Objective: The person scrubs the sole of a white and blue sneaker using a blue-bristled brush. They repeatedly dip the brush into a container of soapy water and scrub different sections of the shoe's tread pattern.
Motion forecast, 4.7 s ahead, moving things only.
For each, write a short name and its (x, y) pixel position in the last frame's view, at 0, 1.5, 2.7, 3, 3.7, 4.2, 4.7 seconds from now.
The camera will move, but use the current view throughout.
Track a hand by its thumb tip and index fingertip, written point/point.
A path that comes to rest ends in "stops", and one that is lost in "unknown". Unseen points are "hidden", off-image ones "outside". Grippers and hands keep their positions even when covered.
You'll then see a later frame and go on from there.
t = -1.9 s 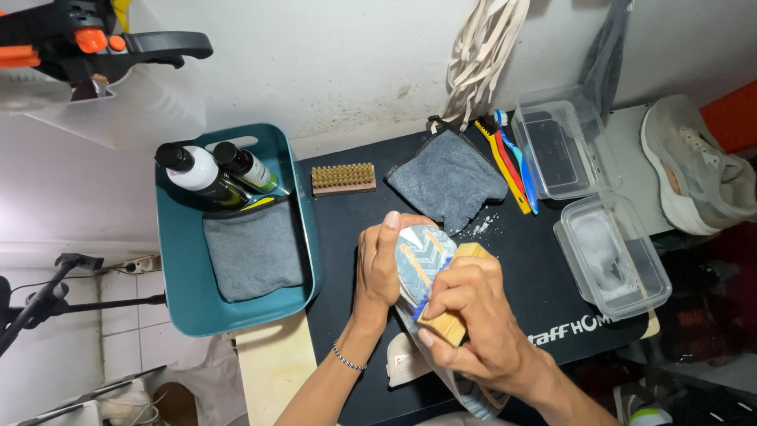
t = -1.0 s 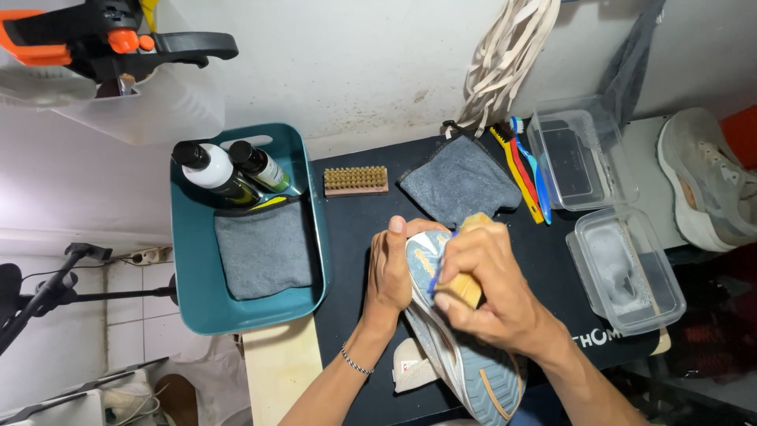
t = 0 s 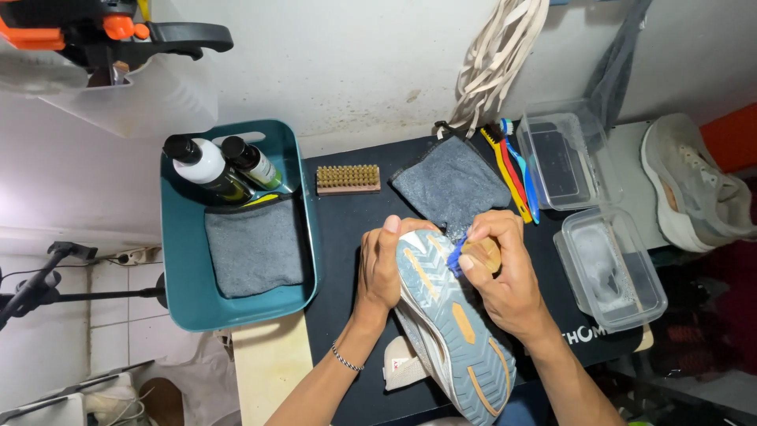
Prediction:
white sneaker with blue and orange sole: (455, 325) (449, 339) (454, 331) (438, 342) (452, 338) (452, 325) (450, 334)
wooden brush with blue bristles: (477, 254) (442, 276) (411, 245) (448, 297) (434, 261) (480, 273) (461, 285)
left hand: (390, 217)/(439, 230) (378, 220)/(426, 242) (370, 228)/(409, 256) (370, 218)/(422, 252) (374, 226)/(415, 249) (392, 260)/(442, 233) (432, 240)/(445, 240)
right hand: (465, 257)/(475, 244) (425, 317)/(430, 314) (383, 282)/(402, 279) (420, 357)/(449, 356) (402, 298)/(426, 301) (460, 293)/(475, 273) (438, 305)/(447, 284)

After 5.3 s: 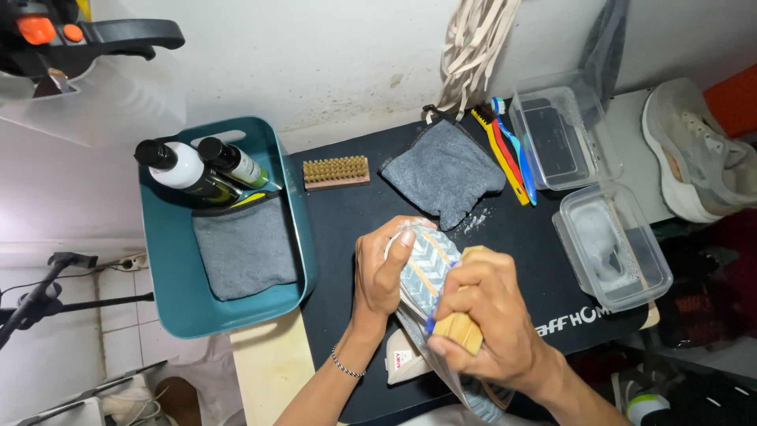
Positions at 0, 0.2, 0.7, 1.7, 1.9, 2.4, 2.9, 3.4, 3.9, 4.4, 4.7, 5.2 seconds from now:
white sneaker with blue and orange sole: (444, 319) (458, 321) (456, 321) (463, 322) (456, 329) (461, 331) (462, 323) (461, 330) (459, 328) (462, 325) (449, 328) (452, 329)
wooden brush with blue bristles: (459, 308) (482, 250) (478, 240) (464, 226) (441, 277) (450, 258) (479, 262) (477, 249) (484, 249) (487, 252) (471, 291) (471, 285)
left hand: (411, 228)/(433, 225) (413, 230)/(435, 225) (400, 228)/(433, 225) (396, 221)/(436, 231) (396, 222)/(434, 238) (395, 227)/(430, 243) (407, 233)/(437, 237) (401, 235)/(434, 240) (403, 232)/(434, 232) (407, 227)/(437, 232) (406, 227)/(434, 233) (405, 231)/(434, 238)
right hand: (424, 345)/(434, 316) (469, 246)/(473, 239) (459, 239)/(466, 231) (440, 227)/(450, 221) (401, 322)/(411, 296) (409, 282)/(420, 264) (466, 276)/(471, 265) (453, 249)/(458, 244) (470, 244)/(474, 241) (475, 247)/(479, 241) (439, 309)/(453, 293) (443, 315)/(448, 301)

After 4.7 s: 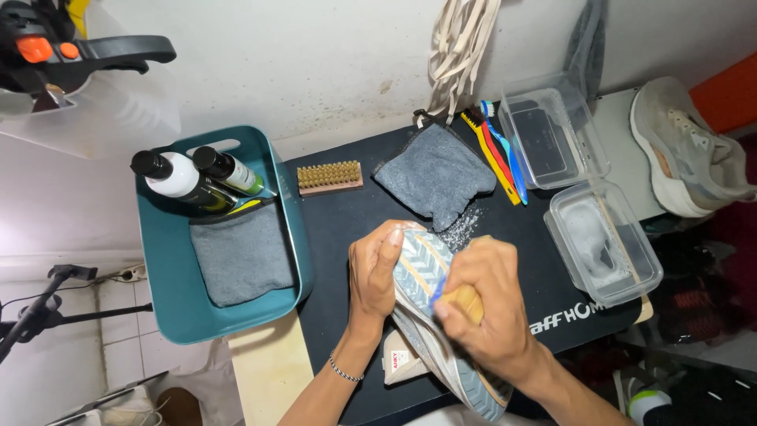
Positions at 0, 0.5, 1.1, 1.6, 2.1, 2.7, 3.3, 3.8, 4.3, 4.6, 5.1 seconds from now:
wooden brush with blue bristles: (462, 288) (460, 281) (454, 235) (459, 243) (457, 252) (443, 247) (434, 261) (429, 256) (422, 247) (415, 214) (406, 219)
left hand: (397, 226)/(425, 232) (396, 230)/(426, 237) (398, 228)/(425, 239) (401, 222)/(428, 230) (402, 223)/(427, 229) (398, 219)/(424, 231) (382, 216)/(424, 233) (377, 217)/(419, 246) (366, 222)/(402, 261) (366, 213)/(408, 251) (362, 233)/(405, 251)
right hand: (431, 306)/(445, 290) (433, 310)/(438, 297) (429, 235)/(437, 236) (434, 248)/(441, 239) (433, 260)/(441, 251) (415, 257)/(426, 247) (400, 295)/(411, 278) (396, 284)/(406, 266) (392, 277)/(399, 259) (393, 222)/(400, 214) (377, 236)/(389, 223)

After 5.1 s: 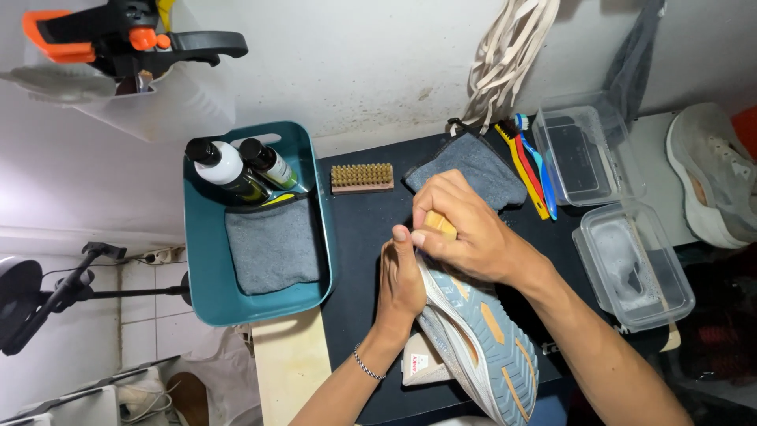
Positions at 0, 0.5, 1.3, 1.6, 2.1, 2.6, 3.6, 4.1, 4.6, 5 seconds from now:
wooden brush with blue bristles: (439, 224) (447, 234) (485, 235) (498, 272) (486, 282) (498, 259) (478, 231) (456, 218) (451, 212) (481, 236)
left hand: (391, 235)/(430, 256) (392, 229)/(429, 265) (395, 232)/(446, 255) (386, 228)/(449, 242) (401, 235)/(453, 242) (441, 248)/(462, 238) (433, 243)/(442, 233) (422, 255)/(403, 190) (412, 265)/(402, 189) (424, 259)/(413, 185)
right hand: (409, 237)/(420, 226) (420, 252)/(427, 241) (464, 235)/(471, 231) (476, 293)/(484, 281) (455, 299)/(465, 292) (480, 252)/(486, 250) (455, 231)/(462, 229) (434, 220)/(440, 212) (432, 215)/(438, 208) (457, 239)/(462, 233)

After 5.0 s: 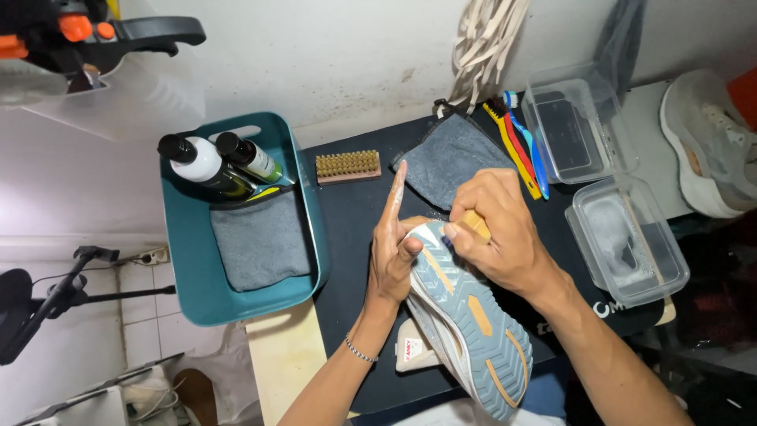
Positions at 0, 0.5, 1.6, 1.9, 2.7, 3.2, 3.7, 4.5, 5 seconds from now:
white sneaker with blue and orange sole: (470, 319) (472, 320) (467, 327) (467, 329) (474, 325) (456, 322) (418, 288) (393, 279) (382, 287)
wooden brush with blue bristles: (471, 222) (494, 233) (511, 255) (525, 265) (540, 268) (542, 281) (516, 251) (442, 243) (402, 244)
left hand: (413, 249)/(400, 173) (427, 242)/(434, 193) (410, 235)/(435, 201) (392, 222)/(396, 199) (507, 364)/(425, 311) (461, 353)/(438, 287) (405, 302)/(387, 242) (421, 287)/(385, 251) (418, 280)/(376, 261)
right hand: (446, 226)/(451, 220) (473, 228)/(482, 222) (549, 247)/(521, 246) (569, 261)/(543, 254) (571, 271)/(559, 258) (566, 292)/(554, 279) (510, 254)/(508, 245) (403, 284)/(414, 263) (369, 285)/(374, 262)

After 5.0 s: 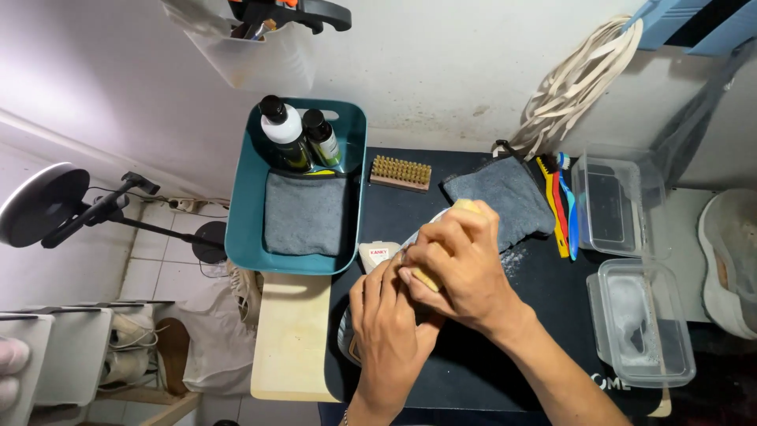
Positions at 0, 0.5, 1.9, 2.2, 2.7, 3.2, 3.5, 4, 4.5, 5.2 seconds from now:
wooden brush with blue bristles: (442, 246) (458, 230) (480, 209) (465, 224) (473, 216) (476, 218) (459, 234) (466, 228) (464, 242) (491, 216)
left hand: (442, 286)/(411, 257) (434, 296)/(408, 247) (452, 294)/(411, 251) (451, 290)/(410, 252) (452, 289)/(411, 252) (454, 288)/(412, 253) (452, 285)/(412, 276) (453, 287)/(413, 261) (441, 280)/(408, 248) (447, 284)/(406, 246)
right hand: (403, 272)/(412, 254) (417, 250)/(426, 241) (451, 203)/(458, 204) (431, 232)/(439, 227) (436, 230)/(444, 227) (439, 229)/(448, 225) (415, 260)/(424, 253) (419, 255)/(435, 244) (422, 267)/(436, 263) (451, 224)/(466, 227)

